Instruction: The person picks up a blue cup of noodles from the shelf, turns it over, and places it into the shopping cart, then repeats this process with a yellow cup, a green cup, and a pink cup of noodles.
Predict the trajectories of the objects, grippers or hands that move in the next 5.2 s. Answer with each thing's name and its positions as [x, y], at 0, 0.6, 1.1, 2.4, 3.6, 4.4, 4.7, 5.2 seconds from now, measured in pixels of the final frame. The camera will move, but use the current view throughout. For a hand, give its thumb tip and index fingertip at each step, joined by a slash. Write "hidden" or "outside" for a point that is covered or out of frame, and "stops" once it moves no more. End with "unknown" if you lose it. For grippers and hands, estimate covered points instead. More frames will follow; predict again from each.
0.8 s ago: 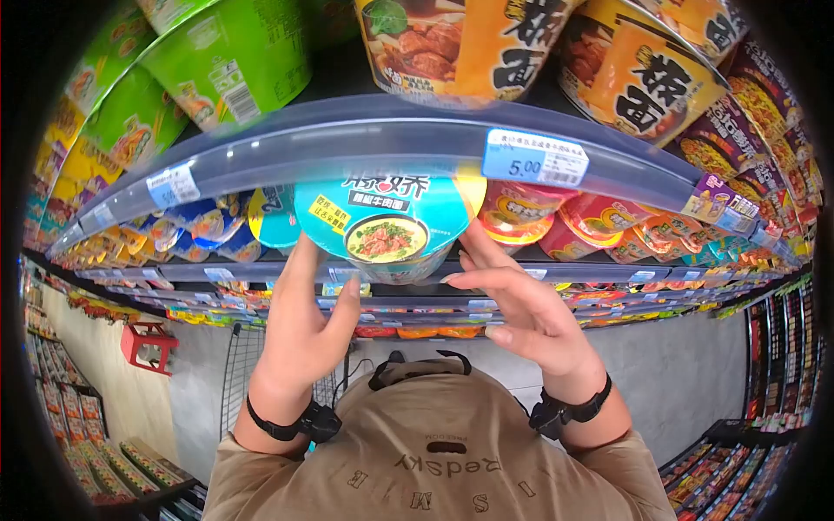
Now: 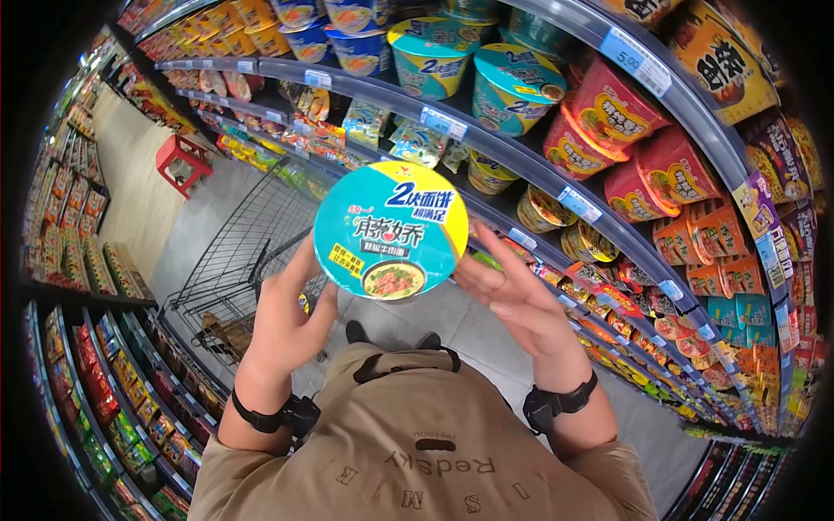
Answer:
teal and yellow noodle cup: [391, 231] [208, 305] [189, 323] [276, 308] stops
left hand: [329, 290]/[325, 228] [196, 348]/[180, 308] [182, 352]/[173, 327] [271, 319]/[275, 326] [215, 345]/[221, 336] [321, 299]/[327, 281] [436, 271]/[444, 249] [527, 204]/[538, 173]
right hand: [499, 309]/[479, 227] [251, 335]/[249, 285] [200, 324]/[207, 303] [272, 297]/[279, 297] [307, 276]/[310, 271] [498, 341]/[489, 321] [591, 362]/[582, 339] [638, 317]/[629, 278]

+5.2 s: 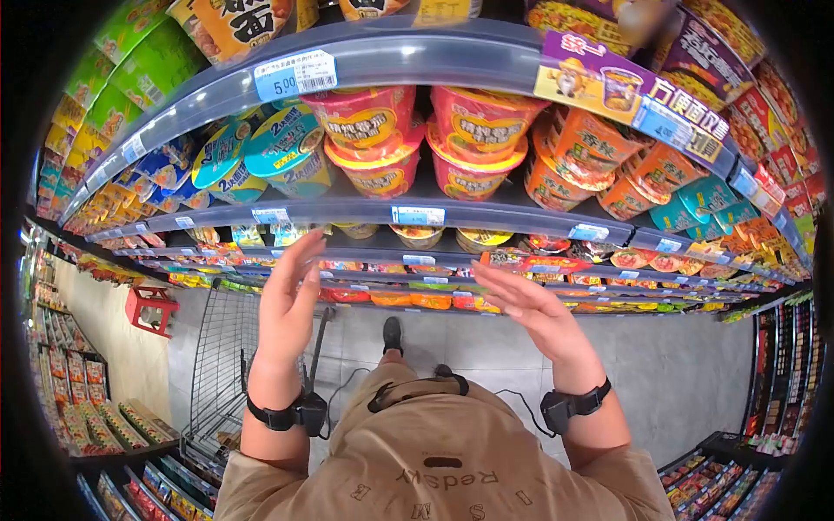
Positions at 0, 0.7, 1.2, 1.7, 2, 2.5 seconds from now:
pink noodle cup: [362, 121] [356, 143] [353, 133] [343, 264] [310, 345] [213, 428]
left hand: [318, 271]/[317, 234] [310, 142]/[315, 121] [305, 162]/[297, 112] [291, 348]/[259, 283] [267, 399]/[241, 352] [204, 464]/[187, 439]
right hand: [510, 311]/[488, 268] [402, 191]/[387, 130] [411, 218]/[384, 152] [467, 363]/[420, 301] [422, 400]/[380, 353] [261, 441]/[240, 406]

